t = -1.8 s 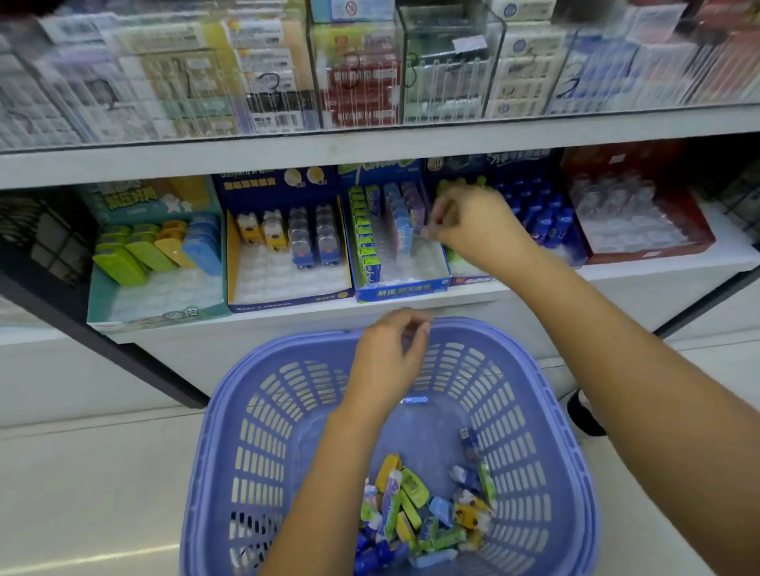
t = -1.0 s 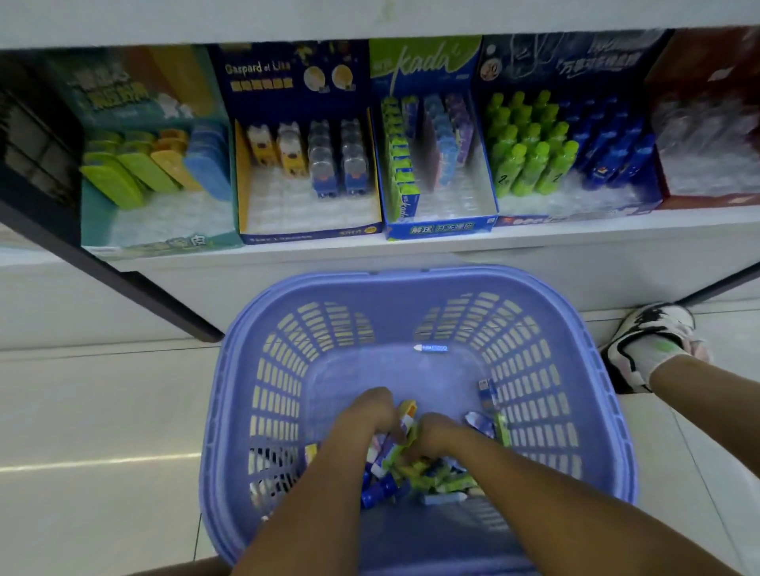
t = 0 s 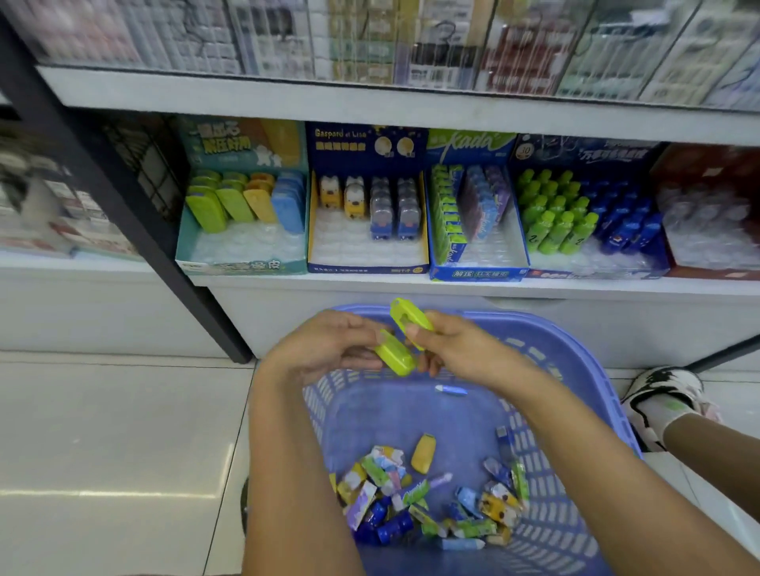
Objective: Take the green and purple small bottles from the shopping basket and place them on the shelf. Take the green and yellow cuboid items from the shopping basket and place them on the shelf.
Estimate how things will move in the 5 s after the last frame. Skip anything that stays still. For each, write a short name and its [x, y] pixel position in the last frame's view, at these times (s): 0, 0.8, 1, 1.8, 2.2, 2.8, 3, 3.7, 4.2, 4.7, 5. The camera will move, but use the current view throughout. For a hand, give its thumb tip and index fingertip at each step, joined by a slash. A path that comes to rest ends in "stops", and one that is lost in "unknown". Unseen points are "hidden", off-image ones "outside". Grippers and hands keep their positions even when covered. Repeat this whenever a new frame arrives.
lime green flat eraser case: [411, 316] [222, 210] [227, 212] hidden hidden [237, 212] stops
lime green flat eraser case: [394, 353] [194, 267] [196, 264] [196, 210] [199, 225] stops
yellow flat eraser case: [423, 453] [423, 453] [423, 453] [423, 453] [423, 453] [423, 453] [423, 453] [433, 422] [375, 251] [257, 206] [260, 210]
yellow and white cartoon eraser: hidden hidden hidden hidden hidden hidden hidden hidden [345, 271] [219, 253] [224, 257]
left hand: [384, 336]/[396, 337] [187, 280]/[181, 267] [190, 276]/[179, 264] [195, 261]/[175, 241] [208, 273]/[195, 249] [314, 280]/[318, 297] [382, 368]/[381, 376] [370, 466]/[355, 465] [348, 278]/[352, 280] [220, 256]/[230, 256] [223, 257]/[232, 256]
right hand: [403, 327]/[399, 335] [233, 213]/[232, 188] [232, 205]/[236, 186] [204, 209]/[206, 195] [203, 214]/[204, 202] [338, 315]/[344, 313] [422, 415]/[405, 401] [429, 421]/[444, 418] [370, 253]/[374, 243] [257, 208]/[261, 191] [260, 206]/[261, 191]

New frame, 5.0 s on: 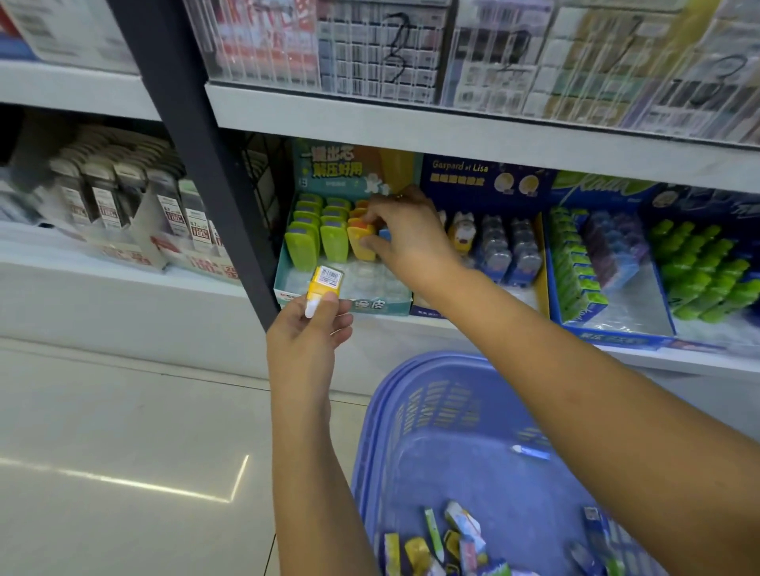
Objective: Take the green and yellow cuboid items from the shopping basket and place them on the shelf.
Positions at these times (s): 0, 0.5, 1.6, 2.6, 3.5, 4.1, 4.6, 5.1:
yellow and white cartoon eraser: [323, 289] [323, 286] [439, 225] [431, 234] [431, 234] [431, 234] hidden hidden
yellow and white cartoon eraser: hidden hidden hidden hidden [513, 505] [553, 374] [437, 246] [433, 246]
yellow flat eraser case: hidden hidden hidden hidden hidden [493, 405] [379, 285] [384, 280]
left hand: [327, 292]/[337, 292] [329, 292]/[335, 288] [486, 331]/[463, 286] [477, 456]/[471, 453] outside/[456, 565] [510, 412]/[479, 414] [389, 286]/[390, 301] [388, 288]/[389, 288]
right hand: [363, 236]/[366, 219] [378, 228]/[373, 201] [443, 216]/[442, 207] [522, 491]/[504, 461] [511, 518]/[528, 506] [568, 377]/[526, 344] [441, 242]/[438, 229] [441, 233]/[434, 220]

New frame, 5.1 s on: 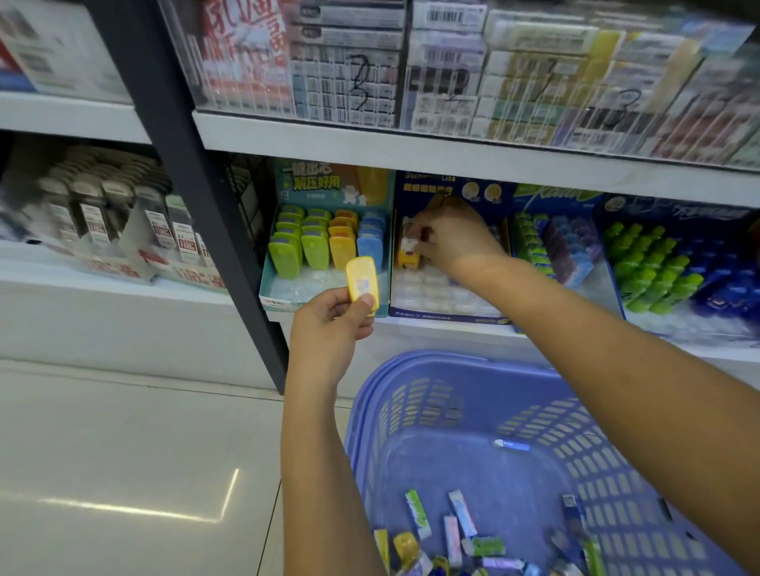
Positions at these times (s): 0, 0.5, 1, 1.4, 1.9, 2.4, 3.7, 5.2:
yellow flat eraser case: [362, 284] [367, 254] [343, 259] stops
yellow and white cartoon eraser: hidden hidden hidden hidden hidden outside [487, 270] hidden
yellow and white cartoon eraser: hidden hidden hidden hidden hidden outside [422, 307] [409, 265]
left hand: [366, 292]/[368, 291] [366, 266]/[360, 246] [360, 299]/[328, 272] [360, 302]/[330, 277] [366, 298]/[348, 274] [558, 525]/[555, 527] [408, 312]/[416, 322] [441, 326]/[435, 302]
right hand: [415, 240]/[408, 228] [352, 237]/[371, 255] [341, 262]/[341, 240] [345, 248]/[354, 248] [377, 262]/[357, 222] [589, 560]/[581, 545] [494, 266]/[498, 252] [411, 257]/[412, 249]

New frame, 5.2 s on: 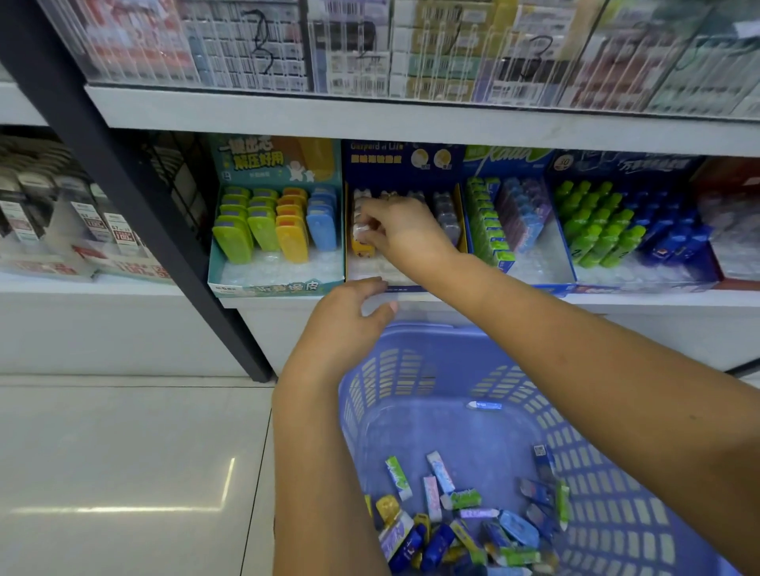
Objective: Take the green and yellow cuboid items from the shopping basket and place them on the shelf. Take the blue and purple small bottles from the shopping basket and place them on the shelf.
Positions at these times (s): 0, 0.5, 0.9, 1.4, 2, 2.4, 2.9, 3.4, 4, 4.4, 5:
light blue and pink stick eraser: [441, 472] [441, 472] [437, 458] [434, 462] [548, 325] [547, 234] [528, 246] stops
light blue and pink stick eraser: [432, 499] [432, 499] [448, 466] [472, 416] [510, 336] [504, 290] [503, 288] [551, 274] [535, 257] [541, 256] [541, 256]
blue cartoon eraser with clear cap: hidden hidden hidden hidden [559, 492] [559, 492] [559, 492] [559, 492] [559, 492] [559, 492] [546, 433]
blue cartoon eraser with clear cap: hidden hidden hidden hidden [570, 523] [570, 523] [570, 523] [570, 523] [570, 523] [570, 523] [527, 448]
left hand: [395, 297]/[390, 273] [426, 410]/[426, 418] [435, 480]/[425, 478] [443, 481]/[420, 484] [499, 333]/[514, 327] [494, 287]/[500, 283] [498, 280]/[504, 276] [554, 284]/[551, 269] [541, 312]/[538, 274] [498, 427]/[500, 424] [463, 518]/[480, 494]
right hand: [363, 230]/[365, 222] [458, 386]/[454, 385] [443, 460]/[449, 458] [443, 456]/[445, 443] [551, 332]/[540, 324] [549, 225]/[551, 212] [528, 241]/[530, 229] [555, 267]/[553, 250] [543, 251]/[538, 242] [526, 427]/[516, 405] [524, 502]/[517, 499]

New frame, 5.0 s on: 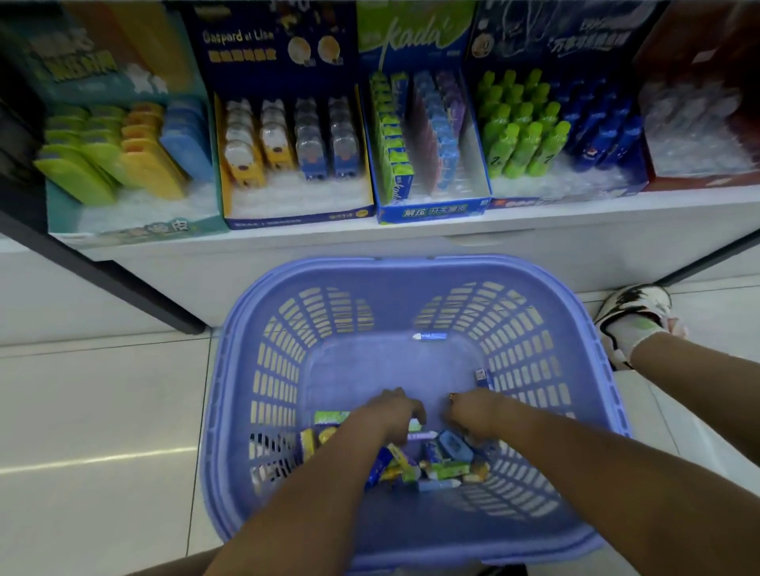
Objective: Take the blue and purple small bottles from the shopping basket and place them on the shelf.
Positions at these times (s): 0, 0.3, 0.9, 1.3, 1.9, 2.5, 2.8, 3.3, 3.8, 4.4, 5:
blue cartoon eraser with clear cap: [457, 362] [443, 331] [406, 245] [343, 154] [348, 172] stops
blue cartoon eraser with clear cap: [440, 381] [412, 346] [341, 257] [277, 202] [292, 183] [309, 171] [313, 174] stops
purple and yellow stick eraser: [422, 436] [422, 436] [422, 436] [422, 436] [422, 436] [422, 436] [422, 436] [422, 436] [423, 398] [507, 155] [467, 125]
purple and yellow stick eraser: [401, 460] [401, 460] [401, 460] [401, 460] [401, 460] [401, 460] [401, 460] [401, 460] [404, 459] [427, 262] [417, 211]
left hand: [401, 440]/[421, 416] [407, 427]/[419, 405] [353, 272]/[359, 264] [299, 214]/[303, 212] [304, 195]/[290, 171] [310, 224]/[297, 195] [315, 225]/[309, 192] [397, 402]/[389, 395] [405, 450]/[385, 442] [426, 251]/[421, 246] [419, 211]/[416, 193]
right hand: [459, 420]/[455, 417] [479, 444]/[479, 434] [401, 247]/[406, 218] [349, 150]/[346, 124] [312, 142]/[312, 129] [312, 158]/[317, 144] [310, 153]/[317, 139] [425, 425]/[417, 409] [422, 393]/[415, 382] [515, 161]/[530, 138] [468, 123]/[465, 105]

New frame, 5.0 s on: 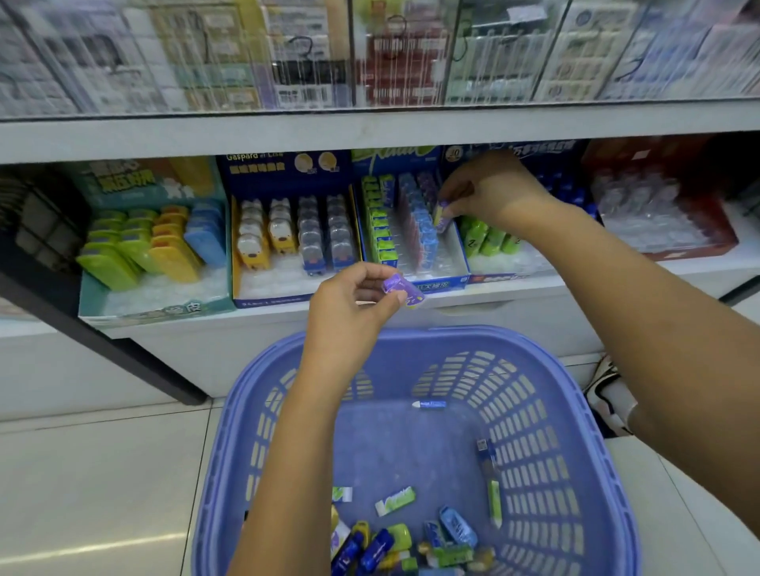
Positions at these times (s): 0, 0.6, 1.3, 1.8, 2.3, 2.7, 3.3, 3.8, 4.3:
purple and yellow stick eraser: [403, 289] [424, 269] [440, 233] [440, 227] [440, 227] [440, 227] hidden hidden hidden
blue flat eraser case: [457, 526] [457, 526] [457, 526] [457, 526] [457, 525] [433, 366] [260, 251] [201, 255] [198, 255]
green and white stick eraser: [395, 500] [395, 500] [395, 500] [395, 500] [406, 488] [395, 382] [171, 296] [154, 318] [148, 310]
left hand: [402, 290]/[399, 276] [422, 270]/[416, 255] [431, 318]/[433, 264] [418, 449]/[426, 445] [398, 497]/[393, 473] [407, 373]/[420, 382] [199, 272]/[214, 276] [132, 292]/[175, 300] [148, 294]/[176, 289]
right hand: [444, 213]/[441, 198] [425, 300]/[414, 261] [440, 224]/[437, 210] [452, 477]/[434, 451] [469, 529]/[465, 521] [441, 378]/[429, 362] [266, 253]/[252, 220] [209, 254]/[206, 237] [220, 230]/[210, 234]

